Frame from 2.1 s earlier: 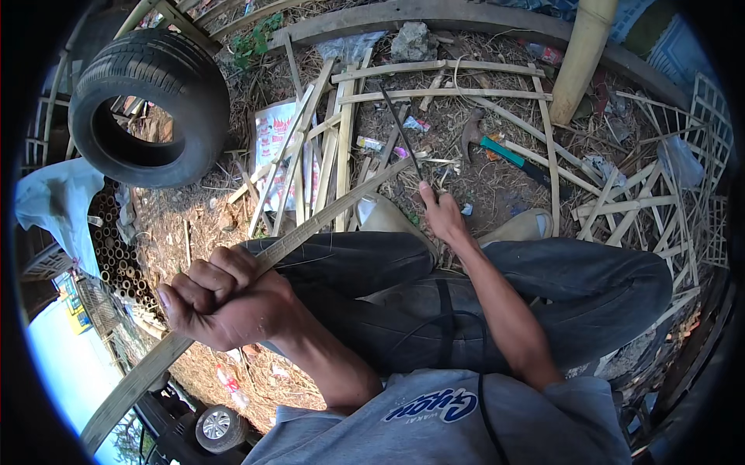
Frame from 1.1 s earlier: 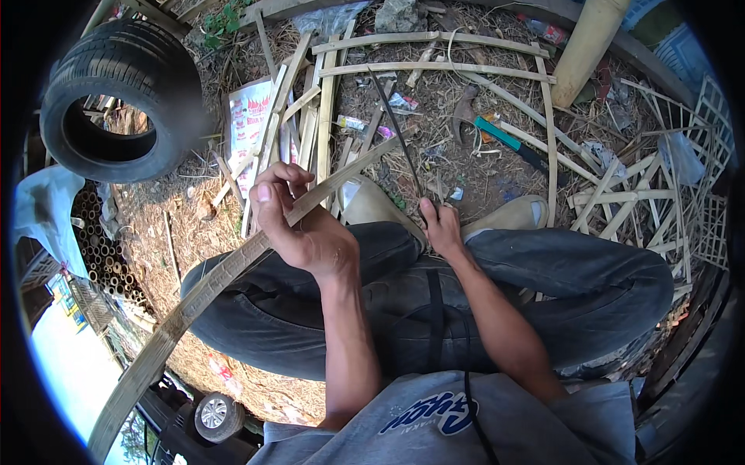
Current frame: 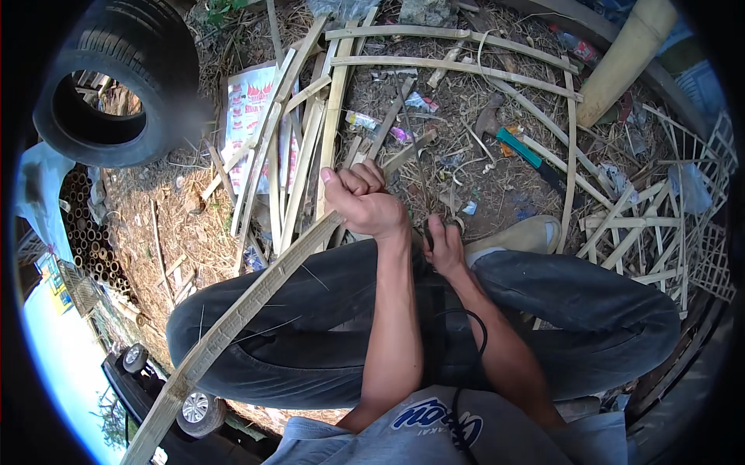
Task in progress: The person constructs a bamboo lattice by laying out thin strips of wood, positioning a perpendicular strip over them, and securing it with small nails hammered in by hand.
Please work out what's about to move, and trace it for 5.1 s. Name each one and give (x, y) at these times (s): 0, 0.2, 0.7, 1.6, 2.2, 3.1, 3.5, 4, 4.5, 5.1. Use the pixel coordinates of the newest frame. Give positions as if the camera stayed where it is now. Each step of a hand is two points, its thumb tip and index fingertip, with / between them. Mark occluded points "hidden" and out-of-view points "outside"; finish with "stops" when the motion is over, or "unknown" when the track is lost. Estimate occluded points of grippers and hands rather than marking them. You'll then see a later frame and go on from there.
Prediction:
long flat bamboo strip: (312, 238) (302, 225) (300, 225) (306, 216) (304, 209) (289, 209) (277, 201) (235, 75) hidden (203, 194)
machete with black handle: (419, 172) (413, 162) (418, 130) (393, 146) (398, 139) (432, 139) (442, 150) (590, 84) (636, 111) (369, 55)
left hand: (315, 171)/(351, 198) (302, 173)/(336, 198) (288, 173)/(340, 196) (292, 168)/(334, 197) (282, 167)/(324, 192) (274, 171)/(314, 195) (290, 150)/(326, 179) outside/(256, 5) unknown
right hand: (433, 213)/(430, 246) (430, 215)/(431, 245) (450, 214)/(436, 248) (411, 215)/(410, 234) (418, 195)/(419, 218) (436, 190)/(433, 217) (448, 195)/(440, 223) (583, 176)/(532, 206) (600, 207)/(541, 228) (332, 183)/(371, 160)

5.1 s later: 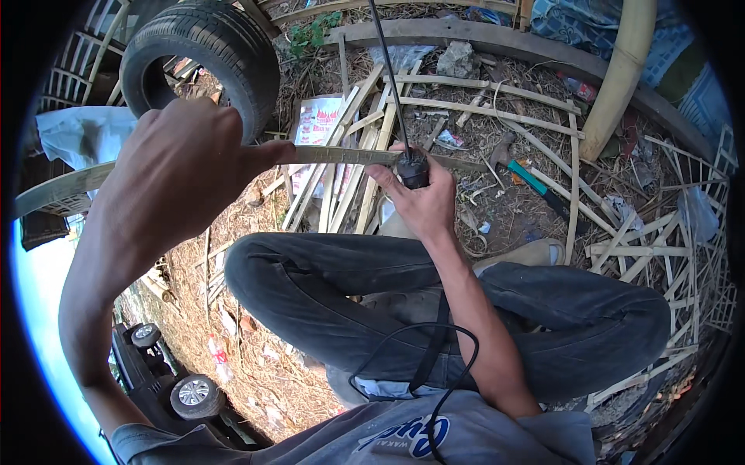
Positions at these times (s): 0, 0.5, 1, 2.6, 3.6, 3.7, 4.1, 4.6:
long flat bamboo strip: (297, 155) (318, 109) (381, 153) (322, 193) (240, 206) (217, 212) (243, 137) (254, 178)
machete with black handle: (396, 99) (440, 92) (442, 153) (399, 169) (418, 172) (431, 164) (474, 123) (457, 118)
left hand: (279, 174)/(209, 200) (328, 53)/(353, 117) (302, 92)/(345, 156) (214, 168)/(268, 221) (216, 173)/(278, 202) (191, 171)/(257, 204) (242, 88)/(295, 144) (262, 116)/(309, 170)
right hand: (368, 170)/(395, 165) (404, 149)/(422, 162) (443, 219)/(434, 252) (428, 265)/(423, 306) (450, 248)/(439, 302) (463, 241)/(449, 295) (504, 219)/(476, 276) (490, 248)/(466, 288)

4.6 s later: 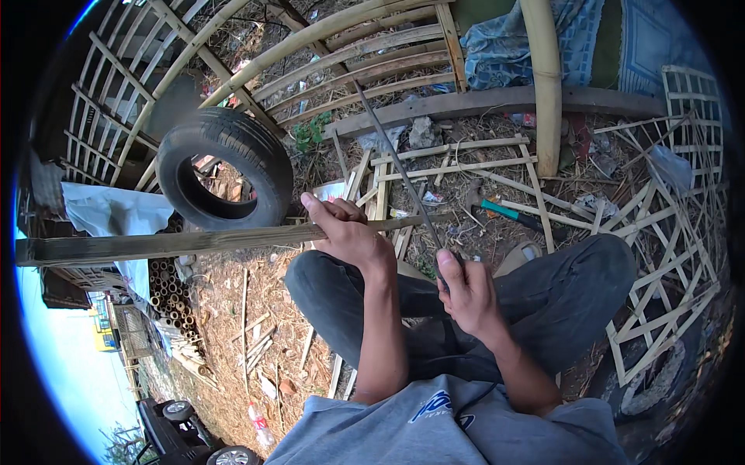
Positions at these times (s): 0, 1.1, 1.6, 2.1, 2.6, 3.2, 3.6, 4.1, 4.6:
long flat bamboo strip: (303, 232) (293, 265) (303, 265) (304, 262) (309, 272) (316, 279) (313, 273) (318, 268) (316, 251)
machete with black handle: (407, 184) (377, 230) (414, 235) (378, 243) (374, 231) (371, 234) (366, 239) (375, 236) (403, 225)
left hand: (304, 200)/(332, 227) (280, 270)/(318, 251) (274, 285)/(313, 258) (276, 283)/(315, 254) (270, 299)/(311, 269) (271, 306)/(312, 274) (267, 303)/(305, 274) (268, 303)/(304, 274) (277, 275)/(319, 246)
right hand: (442, 252)/(443, 288) (422, 280)/(431, 313) (423, 276)/(434, 310) (419, 295)/(431, 328) (408, 286)/(418, 330) (395, 275)/(409, 309) (389, 283)/(404, 309) (391, 274)/(408, 308) (422, 255)/(428, 297)

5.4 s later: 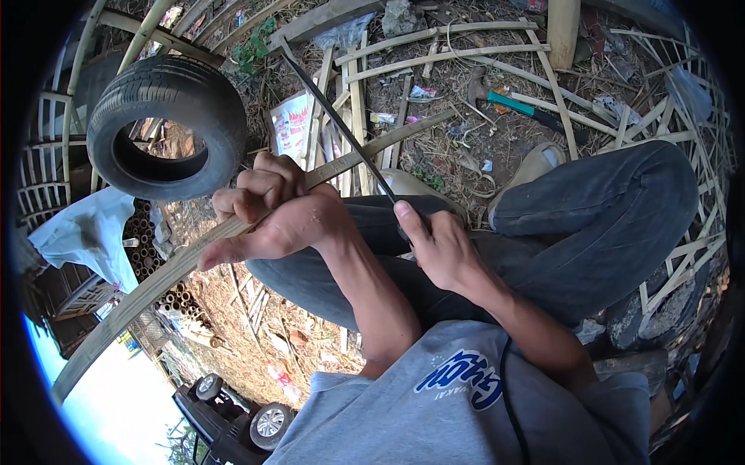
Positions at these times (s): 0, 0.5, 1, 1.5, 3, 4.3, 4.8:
long flat bamboo strip: (262, 209) (273, 214) (266, 231) (270, 247) (263, 223) (273, 213) (379, 18)
machete with black handle: (355, 145) (367, 155) (350, 158) (395, 163) (403, 142) (458, 118) (458, 68)
left hand: (201, 277)/(252, 210) (200, 287)/(243, 225) (221, 300)/(264, 234) (243, 290)/(279, 235) (212, 268)/(266, 224) (219, 243)/(273, 201) outside/(385, 6)
right hand: (393, 201)/(411, 243) (398, 200)/(421, 237) (411, 218)/(429, 265) (435, 209)/(446, 258) (443, 187)/(450, 216) (471, 168)/(473, 196) (461, 99)/(463, 143)

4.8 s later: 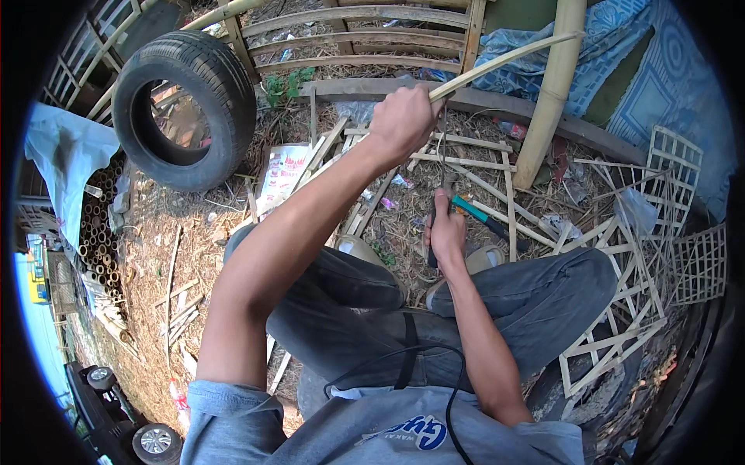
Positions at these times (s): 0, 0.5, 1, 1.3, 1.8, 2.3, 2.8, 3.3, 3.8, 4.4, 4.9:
long flat bamboo strip: (407, 112) (352, 190) (354, 247) (366, 251) (368, 232) (371, 222) (345, 216) (419, 207) (418, 193) (412, 204) (410, 201)
machete with black handle: (443, 169) (440, 171) (481, 175) (455, 208) (437, 190) (463, 184) (487, 169) (511, 168) (512, 185) (524, 202) (515, 200)
left hand: (438, 100)/(415, 104) (395, 181)/(366, 193) (364, 236)/(350, 265) (367, 251)/(356, 273) (372, 233)/(360, 255) (368, 227)/(356, 237) (364, 209)/(360, 200) (450, 211)/(461, 196) (433, 191)/(431, 173) (365, 208)/(382, 191) (350, 211)/(332, 213)
right hand: (438, 192)/(427, 228) (460, 210)/(486, 230) (493, 235)/(507, 244) (461, 249)/(475, 255) (449, 216)/(458, 223) (473, 229)/(482, 236) (489, 225)/(495, 231) (489, 224)/(492, 236) (492, 231)/(494, 243) (503, 248)/(506, 258) (497, 246)/(500, 257)

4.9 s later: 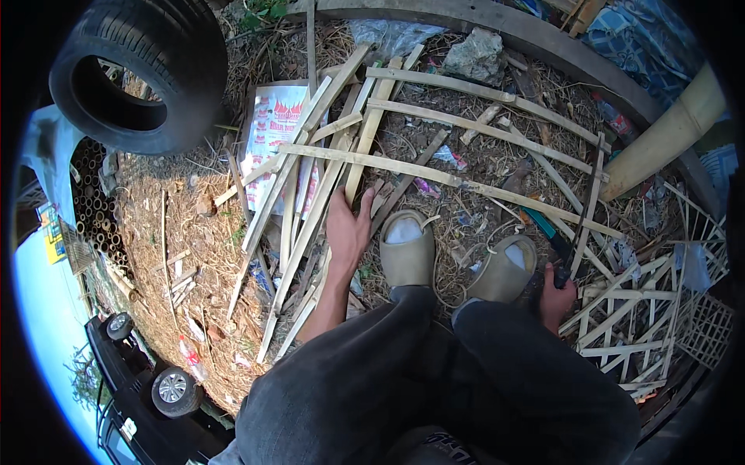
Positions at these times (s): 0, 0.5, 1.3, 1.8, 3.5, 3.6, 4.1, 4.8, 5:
long flat bamboo strip: (456, 183) (460, 183) (458, 178) (463, 180) (493, 185) (495, 187) (501, 185) (467, 167) (457, 165)
machete with black handle: (588, 209) (575, 213) (553, 219) (552, 214) (434, 127) (441, 126) (498, 145) (520, 135) (517, 124)
left hand: (368, 188)/(343, 186) (360, 158)/(366, 181) (368, 147)/(368, 163) (368, 146)/(367, 164) (402, 151)/(343, 143) (406, 151)/(345, 142) (468, 177)/(435, 134) (501, 186)/(492, 144) (379, 147)/(324, 133)
right hand: (551, 263)/(549, 274) (544, 261)/(546, 270) (534, 280)/(542, 280) (528, 279)/(538, 284) (446, 195)/(475, 189) (451, 196)/(480, 191) (518, 217)/(542, 208) (542, 196)/(569, 183) (534, 175)/(565, 161)

